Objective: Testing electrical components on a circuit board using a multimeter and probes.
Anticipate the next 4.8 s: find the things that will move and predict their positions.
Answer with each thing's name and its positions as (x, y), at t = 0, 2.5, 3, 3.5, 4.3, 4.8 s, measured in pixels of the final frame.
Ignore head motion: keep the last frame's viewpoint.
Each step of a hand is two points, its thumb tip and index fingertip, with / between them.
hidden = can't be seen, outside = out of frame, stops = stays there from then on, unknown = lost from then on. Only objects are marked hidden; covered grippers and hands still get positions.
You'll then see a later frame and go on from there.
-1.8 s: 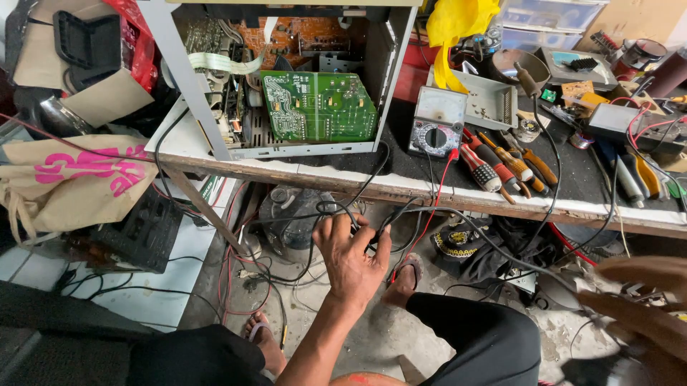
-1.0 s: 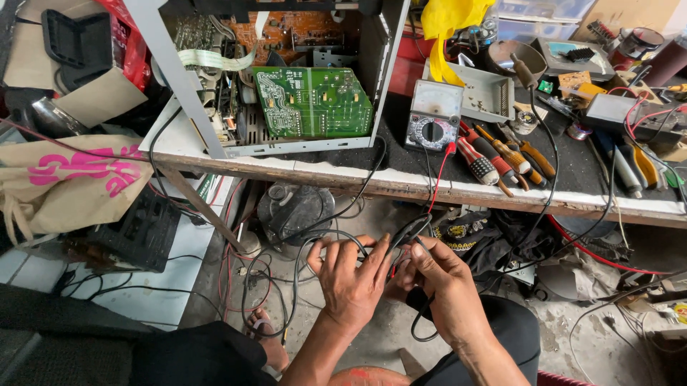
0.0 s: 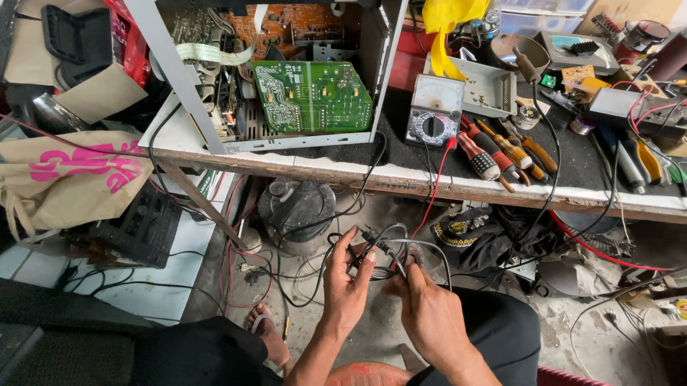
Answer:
black power cord: (384, 244) (352, 265) (316, 254) (319, 263) (342, 302) (353, 286)
left hand: (372, 256)/(357, 229) (323, 272)/(341, 255) (257, 249)/(265, 232) (269, 245)/(269, 217) (301, 275)/(304, 244) (349, 288)/(342, 279)
right hand: (398, 280)/(400, 272) (624, 229)/(630, 227) unknown

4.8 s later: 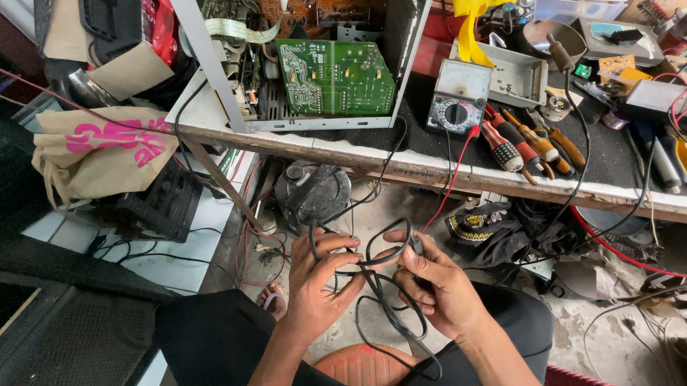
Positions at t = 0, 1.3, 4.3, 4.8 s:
black power cord: (370, 268) (388, 264) (318, 257) (326, 243)
left hand: (366, 270)/(360, 260) (355, 261)/(354, 267) (286, 254)/(289, 227) (299, 245)/(305, 220)
right hand: (404, 251)/(387, 240) (419, 273)/(420, 240) (601, 336)/(582, 300) (409, 336)/(398, 311)

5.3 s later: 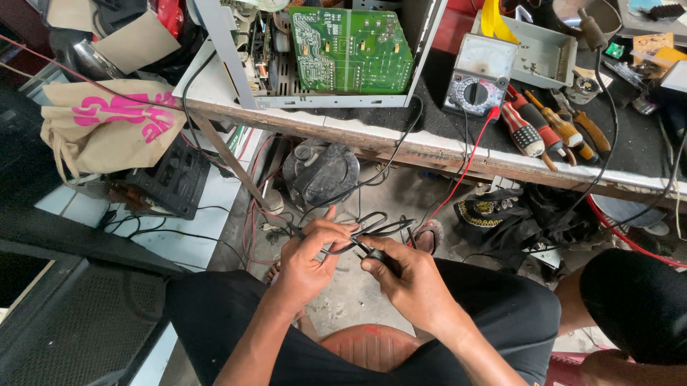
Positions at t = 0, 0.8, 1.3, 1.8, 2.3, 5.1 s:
black power cord: (367, 234) (378, 255) (371, 264) (359, 261) (352, 262) (324, 254)
left hand: (342, 241)/(344, 244) (370, 277)/(372, 290) (365, 288)/(364, 277) (360, 278)/(361, 267) (284, 258)/(304, 254) (290, 249)/(308, 237)
right hand: (364, 262)/(359, 241) (386, 266)/(393, 252) (379, 258)/(384, 258) (369, 267)/(368, 260) (392, 268)/(390, 264) unknown

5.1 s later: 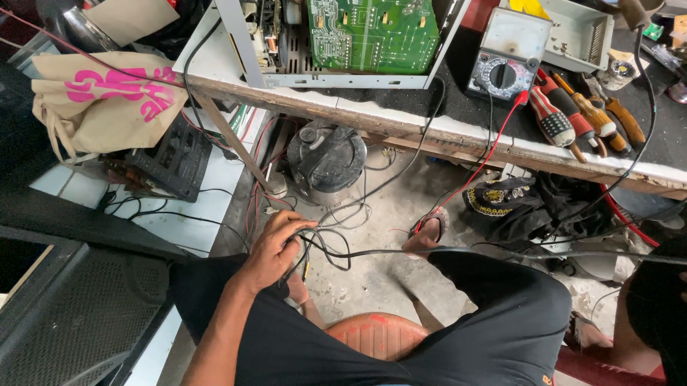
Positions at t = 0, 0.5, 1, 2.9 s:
black power cord: (333, 247) (348, 202) (349, 212) (395, 254)
left hand: (298, 241)/(316, 228) (230, 204)/(238, 204) (281, 191)/(299, 194) (158, 293)/(159, 270)

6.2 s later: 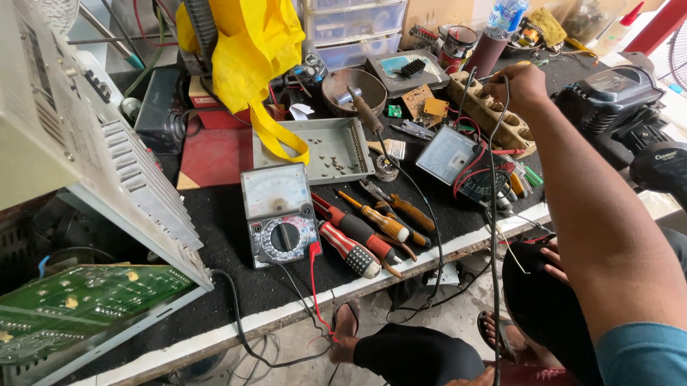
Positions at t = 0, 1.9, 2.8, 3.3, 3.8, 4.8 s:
black power cord: (493, 204) (496, 173) (466, 228) stops
small analog multimeter: (279, 214) (279, 214) (279, 214) (273, 213) (272, 216) (265, 248)
right hand: (485, 90)/(489, 85) (477, 93)/(481, 82) (430, 116)/(422, 106) (284, 257)/(254, 243) (257, 246)/(273, 243) (254, 274)/(276, 269)

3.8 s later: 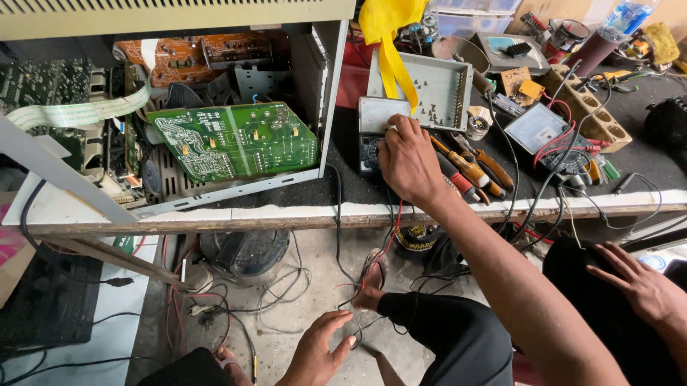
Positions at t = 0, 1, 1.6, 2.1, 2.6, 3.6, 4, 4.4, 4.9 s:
small analog multimeter: (381, 136) (371, 159) (367, 158) (372, 159) (370, 165) stops
red and black test probe leads: (391, 236) (391, 236) (391, 236) (376, 261) (387, 276) (320, 297) (380, 306) (355, 311) (350, 333)
left hand: (352, 338)/(352, 316) (348, 344)/(349, 321) (346, 343)/(349, 321) (379, 295)/(372, 264) (387, 294)/(392, 293) (299, 301)/(307, 292) (341, 344)/(337, 325) (323, 347)/(331, 324) (316, 328)/(319, 320)
right hand: (380, 145)/(390, 149) (373, 166)/(390, 167) (387, 158)/(393, 170) (354, 202)/(382, 161) (363, 226)/(399, 191) (449, 308)/(444, 302) (340, 366)/(333, 344) (315, 370)/(308, 359) (309, 345)/(316, 331)

